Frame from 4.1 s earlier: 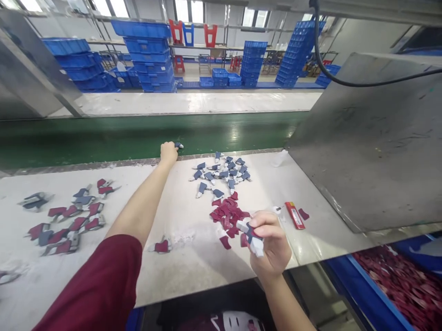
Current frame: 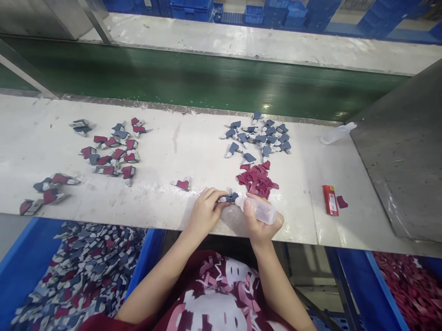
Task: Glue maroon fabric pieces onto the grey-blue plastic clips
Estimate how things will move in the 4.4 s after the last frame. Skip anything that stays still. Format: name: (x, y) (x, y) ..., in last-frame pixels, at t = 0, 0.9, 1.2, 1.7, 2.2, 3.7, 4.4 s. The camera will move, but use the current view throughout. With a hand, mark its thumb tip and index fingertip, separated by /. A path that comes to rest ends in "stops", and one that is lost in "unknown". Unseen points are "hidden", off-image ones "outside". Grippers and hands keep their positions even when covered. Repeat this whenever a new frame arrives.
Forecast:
translucent glue bottle: (259, 210) (260, 209) (260, 209) (301, 196) (297, 184) stops
maroon fabric piece: hidden hidden hidden hidden hidden (266, 186) (236, 199)
right hand: (245, 201)/(247, 196) (247, 202)/(247, 198) (247, 202)/(247, 199) (293, 195)/(313, 201) (286, 203)/(327, 212) (263, 194)/(263, 192) (236, 201)/(238, 198)

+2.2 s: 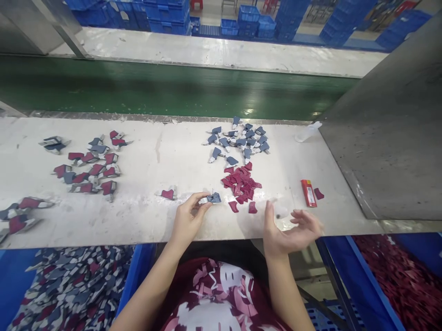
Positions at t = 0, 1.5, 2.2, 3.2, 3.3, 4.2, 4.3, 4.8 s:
grey-blue plastic clip: (213, 199) (217, 201) (216, 200) (216, 202) (216, 202) (223, 205) stops
maroon fabric piece: hidden (247, 188) (221, 204) (221, 205) (221, 206) (228, 210) stops
left hand: (209, 203)/(210, 197) (213, 204)/(214, 198) (213, 206)/(214, 197) (217, 206)/(217, 197) (218, 207)/(218, 198) (223, 212)/(225, 201) stops
right hand: (268, 202)/(303, 207) (246, 196)/(246, 194) (221, 206)/(223, 203) (223, 207)/(222, 206) (226, 207)/(223, 206) (234, 210)/(225, 198) stops

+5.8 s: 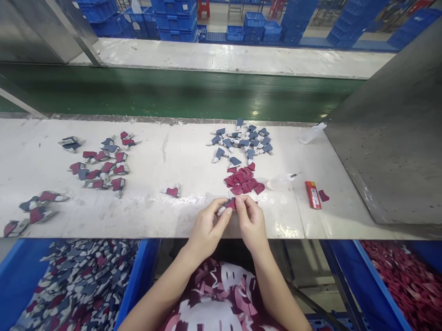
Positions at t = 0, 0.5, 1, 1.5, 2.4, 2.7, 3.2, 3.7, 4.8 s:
translucent glue bottle: (279, 182) (279, 182) (279, 182) (279, 182) (267, 220) (255, 211) (254, 209) (255, 209) (247, 211)
grey-blue plastic clip: (228, 205) (233, 216) (222, 215) (198, 196) (159, 166) stops
grey-blue plastic clip: (219, 154) (219, 154) (219, 154) (219, 154) (217, 202) (219, 203) stops
maroon fabric piece: (232, 203) (232, 212) (222, 211) (198, 193) (159, 165) stops
left hand: (230, 209)/(232, 205) (230, 213)/(232, 223) (221, 208)/(219, 219) (179, 165)/(175, 154) (213, 191)/(214, 199) (218, 206)/(220, 194) (218, 206)/(222, 199) stops
right hand: (237, 198)/(233, 206) (232, 220)/(230, 210) (223, 216)/(216, 209) (268, 195)/(273, 185) (255, 213)/(257, 203) (243, 204)/(244, 200) (242, 203)/(243, 199) (244, 202)/(243, 199) (235, 204)/(236, 202)

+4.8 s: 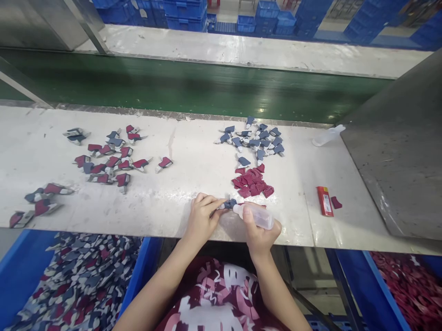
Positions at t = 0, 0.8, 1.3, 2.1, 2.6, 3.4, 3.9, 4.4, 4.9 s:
translucent glue bottle: (256, 215) (286, 213) (294, 197) stops
grey-blue plastic clip: (230, 204) (230, 203) (219, 193) (225, 200) (224, 200) (223, 200) (233, 206) (245, 213) (241, 212)
maroon fabric piece: (264, 212) (264, 212) (264, 212) (230, 201) (226, 201) (227, 202) (238, 209) (250, 217) (245, 215)
left hand: (226, 208)/(230, 201) (226, 207)/(229, 200) (216, 197)/(214, 191) (228, 205)/(226, 196) (227, 205)/(226, 196) (227, 203)/(225, 199) (234, 212)/(234, 204) (245, 218)/(246, 210) (241, 216)/(239, 209)
right hand: (245, 207)/(244, 205) (273, 206)/(282, 204) (284, 205)/(309, 207) (235, 200)/(236, 194) (232, 200)/(233, 199) (230, 202)/(229, 201) (244, 205)/(237, 198) (255, 216)/(248, 202) (249, 212)/(245, 200)

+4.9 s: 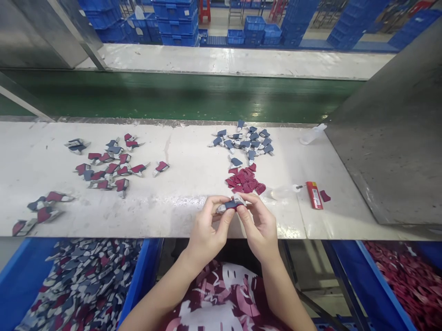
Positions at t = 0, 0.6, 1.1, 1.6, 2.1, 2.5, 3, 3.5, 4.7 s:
translucent glue bottle: (282, 192) (282, 192) (282, 192) (282, 192) (282, 192) (282, 192) (282, 192) (282, 192) (278, 216)
grey-blue plastic clip: (231, 205) (231, 208) (236, 215) (234, 215) (228, 213) (169, 172) hidden hidden (177, 151)
grey-blue plastic clip: (217, 142) (217, 142) (217, 142) (217, 142) (217, 142) (217, 142) (217, 142) (217, 142) (221, 198)
maroon fabric piece: (235, 209) (235, 207) (233, 210) (235, 211) (231, 211) (171, 172) hidden hidden (177, 150)
left hand: (232, 211)/(230, 204) (231, 212)/(231, 205) (232, 212)/(232, 211) (230, 214)/(233, 208) (232, 213)/(232, 211) (170, 173)/(171, 173) (181, 158)/(177, 161) (179, 154)/(176, 152) (220, 192)/(221, 194)
right hand: (239, 206)/(235, 196) (239, 207)/(235, 200) (234, 218)/(234, 210) (234, 217)/(239, 208) (237, 214)/(233, 214) (271, 206)/(277, 204) (293, 201)/(298, 199) (283, 201)/(287, 197) (264, 210)/(268, 200)

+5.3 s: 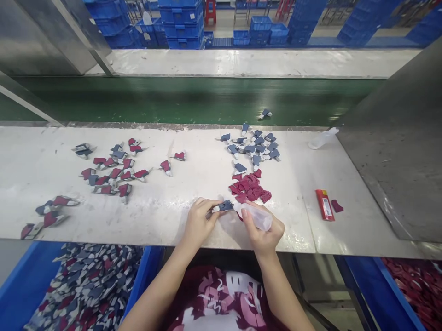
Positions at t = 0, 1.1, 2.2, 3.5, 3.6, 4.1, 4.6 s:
translucent glue bottle: (256, 216) (257, 220) (272, 210) (302, 190) stops
grey-blue plastic clip: (225, 206) (225, 205) (224, 207) (224, 206) (224, 206) (231, 205) (236, 209)
maroon fabric piece: hidden hidden hidden (274, 198) (270, 201) (241, 210) (234, 214)
left hand: (221, 209)/(224, 204) (222, 210)/(224, 204) (221, 213)/(223, 204) (224, 143)/(223, 137) (224, 176)/(218, 164) (226, 210)/(227, 203) (231, 219)/(232, 211)
right hand: (244, 210)/(247, 204) (247, 213)/(247, 211) (263, 204)/(267, 198) (275, 200)/(271, 195) (274, 202)/(273, 197) (242, 211)/(243, 206) (241, 213)/(241, 213)

